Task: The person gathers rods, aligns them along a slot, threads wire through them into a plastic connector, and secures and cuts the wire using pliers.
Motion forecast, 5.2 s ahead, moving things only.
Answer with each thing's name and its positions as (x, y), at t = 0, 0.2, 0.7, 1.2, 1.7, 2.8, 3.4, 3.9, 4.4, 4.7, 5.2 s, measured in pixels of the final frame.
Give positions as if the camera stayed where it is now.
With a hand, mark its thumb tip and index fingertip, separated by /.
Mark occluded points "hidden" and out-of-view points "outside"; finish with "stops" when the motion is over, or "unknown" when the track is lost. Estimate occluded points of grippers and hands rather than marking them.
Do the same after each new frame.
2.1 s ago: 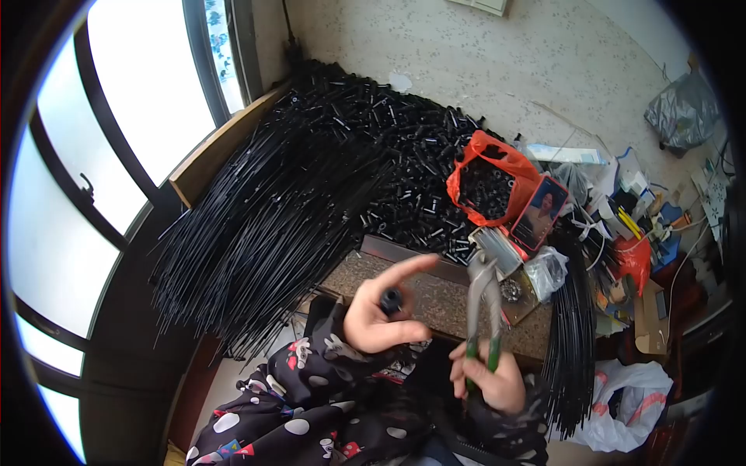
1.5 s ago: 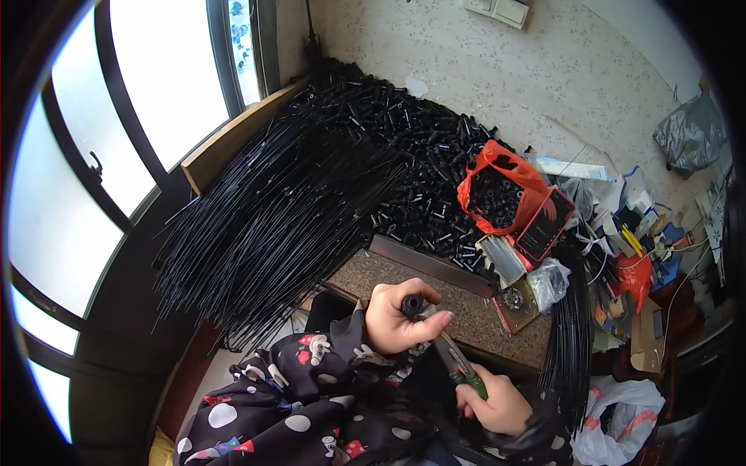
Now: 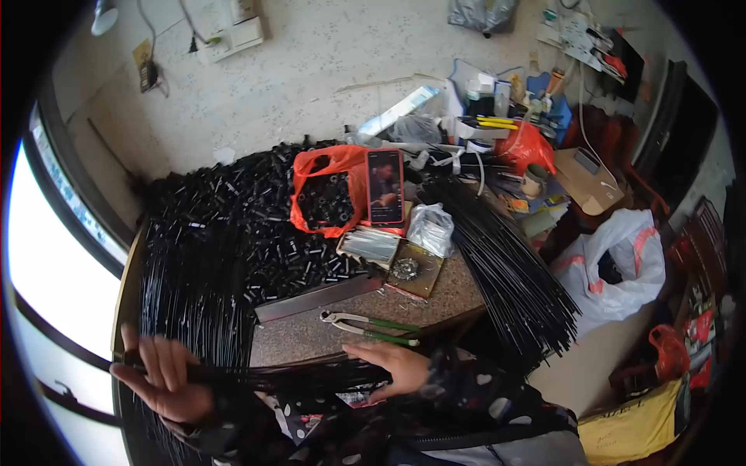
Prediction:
bunch of thin black rods: hidden hidden hidden hidden (176, 298) (275, 222) (278, 269) (291, 241) (266, 257) (307, 250) (253, 266)
left hand: (111, 379)/(123, 315) (272, 329)/(265, 299) (206, 338)/(201, 332) (204, 335)/(195, 336) (187, 318)/(179, 323) (288, 256)/(292, 257) (184, 281)/(192, 297) (198, 273)/(203, 272) (264, 259)/(278, 257) (235, 271)/(248, 270) (240, 252)/(265, 243)
right hand: (368, 383)/(360, 349) (440, 299)/(446, 265) (521, 243)/(528, 235) (437, 286)/(435, 267) (363, 341)/(355, 327) (310, 347)/(305, 329) (321, 324)/(315, 321) (323, 309)/(317, 304) (321, 325)/(318, 325) (335, 314)/(333, 307) (306, 349)/(299, 332)

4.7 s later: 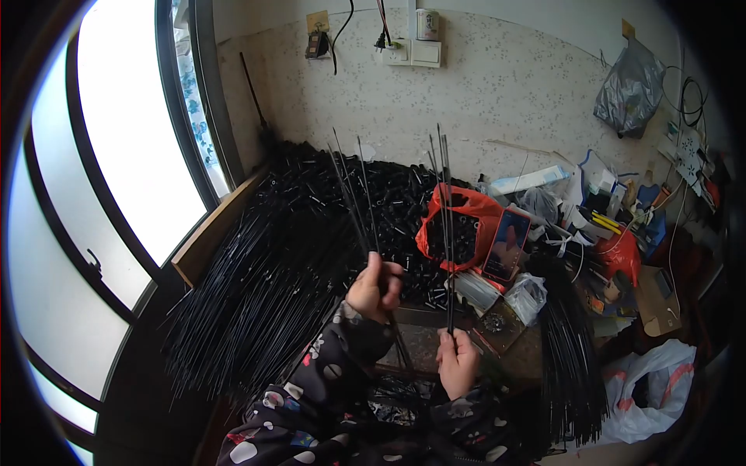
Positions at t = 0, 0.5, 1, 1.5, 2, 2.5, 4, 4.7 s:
bunch of thin black rods: (449, 274) (395, 266) (384, 271) (419, 316) (409, 343) (405, 343) (395, 318) (398, 316)
left hand: (377, 262)/(389, 267) (394, 249)/(416, 252) (376, 258)/(405, 265) (415, 341)/(424, 334) (411, 376)/(419, 357) (404, 385)/(427, 380) (416, 362)/(431, 354) (420, 345)/(429, 335)
right hand: (444, 335)/(443, 329) (403, 354)/(402, 338) (399, 360)/(399, 354) (438, 340)/(417, 339) (463, 273)/(417, 282) (432, 301)/(406, 316) (473, 296)/(474, 292) (466, 350)/(458, 336)

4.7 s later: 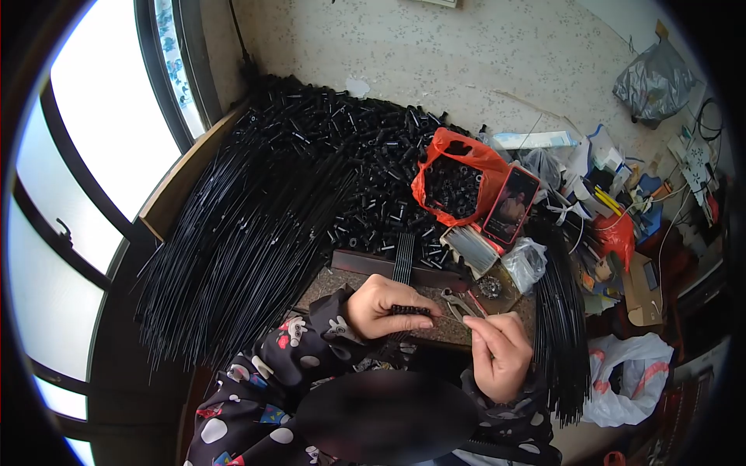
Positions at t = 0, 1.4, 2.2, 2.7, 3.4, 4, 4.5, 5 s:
bunch of thin black rods: (400, 285) (389, 292) (384, 293) (384, 289) (388, 291) (390, 288) (386, 293) (404, 307)
thin metal wire: (459, 316) (448, 331) (430, 330) (429, 326) (433, 327) (427, 326) (423, 319) (420, 311)
left hand: (426, 322)/(436, 311) (430, 345)/(445, 325) (426, 354)/(437, 329) (430, 347)/(432, 329) (426, 346)/(435, 326) (425, 348)/(428, 329) (432, 351)/(436, 330) (412, 344)/(419, 300)
right hand: (479, 333)/(474, 318) (469, 343)/(458, 326) (450, 336)/(437, 327) (443, 331)/(432, 317) (437, 332)/(434, 303) (437, 325)/(436, 315) (423, 325)/(418, 314) (431, 315)/(428, 301)

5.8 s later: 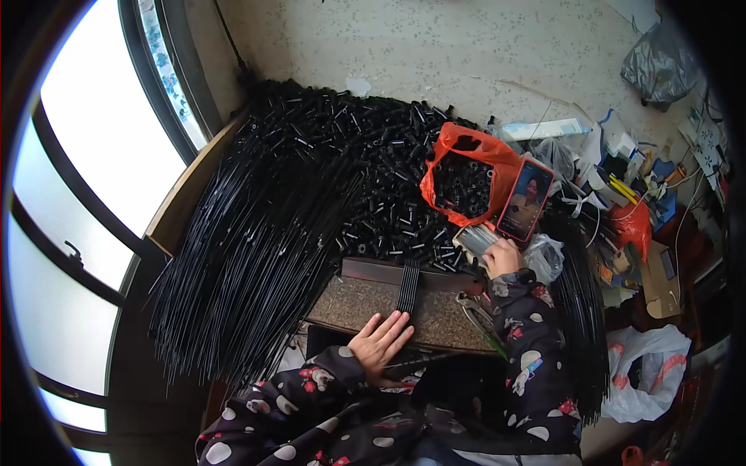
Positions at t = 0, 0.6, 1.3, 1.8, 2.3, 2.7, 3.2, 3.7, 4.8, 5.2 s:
left hand: (398, 378)/(411, 325) (396, 360)/(410, 322) (397, 369)/(409, 321) stops
right hand: (489, 252)/(490, 249) (446, 273)/(440, 268) (441, 271)/(433, 267) (435, 269)/(429, 266) (452, 281)/(445, 275) (450, 265)/(442, 264) (425, 267)/(422, 263) (489, 253)/(490, 249) (438, 269)/(431, 268) (433, 265)/(428, 263)

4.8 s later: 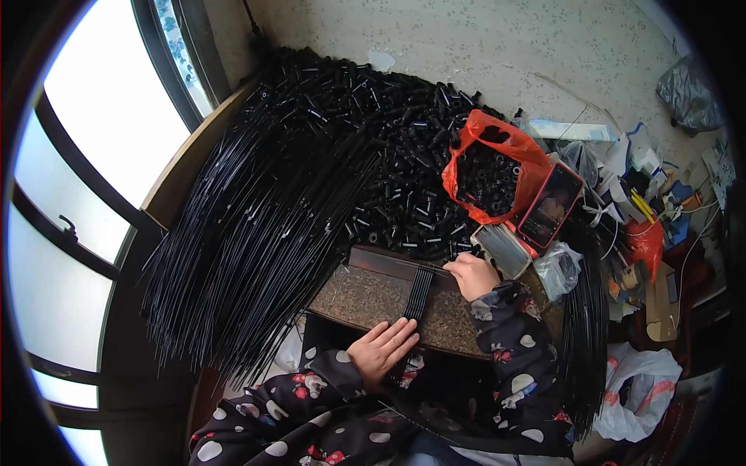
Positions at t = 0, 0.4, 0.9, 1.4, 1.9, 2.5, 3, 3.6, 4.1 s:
bunch of thin black rods: (411, 322) (409, 326) (406, 331) (458, 453) (404, 334) (438, 354) (446, 363) (423, 376) (421, 390)
thin metal wire: (439, 269) (437, 268) hidden hidden hidden hidden (462, 328) (452, 333) (449, 344)
right hand: (454, 269)/(446, 267) (449, 265)/(444, 262) (429, 364)/(411, 314) unknown

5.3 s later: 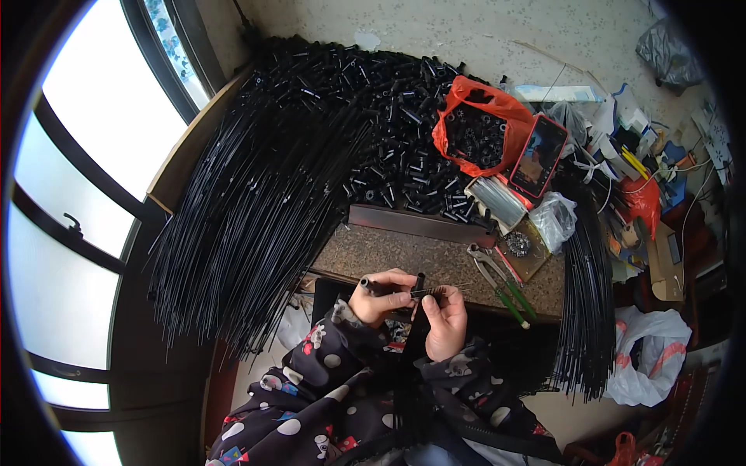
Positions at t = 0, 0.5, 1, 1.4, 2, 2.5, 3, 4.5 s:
bunch of thin black rods: (414, 347) (414, 346) (408, 351) (410, 355) (406, 359) (407, 357) (401, 360) (405, 381)
thin metal wire: (431, 292) (429, 290) (407, 301) (423, 295) hidden hidden hidden hidden
small black plastic connector: (418, 284) (420, 283) (410, 293) (407, 293) (409, 304) (409, 307) hidden hidden
black plastic tube connector: (369, 285) (392, 295) (378, 285) (376, 247) (420, 271) (405, 274) (425, 296) (413, 358)
left hand: (409, 297)/(413, 278) (416, 303)/(416, 283) (402, 305)/(408, 294) (427, 277)/(431, 254) (423, 288)/(417, 270) (412, 297)/(410, 274) (408, 327)/(413, 300) (395, 355)/(413, 343)
right hand: (428, 297)/(433, 289) (423, 301)/(425, 298) (420, 310)/(403, 303) (411, 313)/(407, 311) (416, 311)/(412, 308) (414, 316)/(407, 312) (424, 322)/(413, 305) (414, 360)/(402, 345)

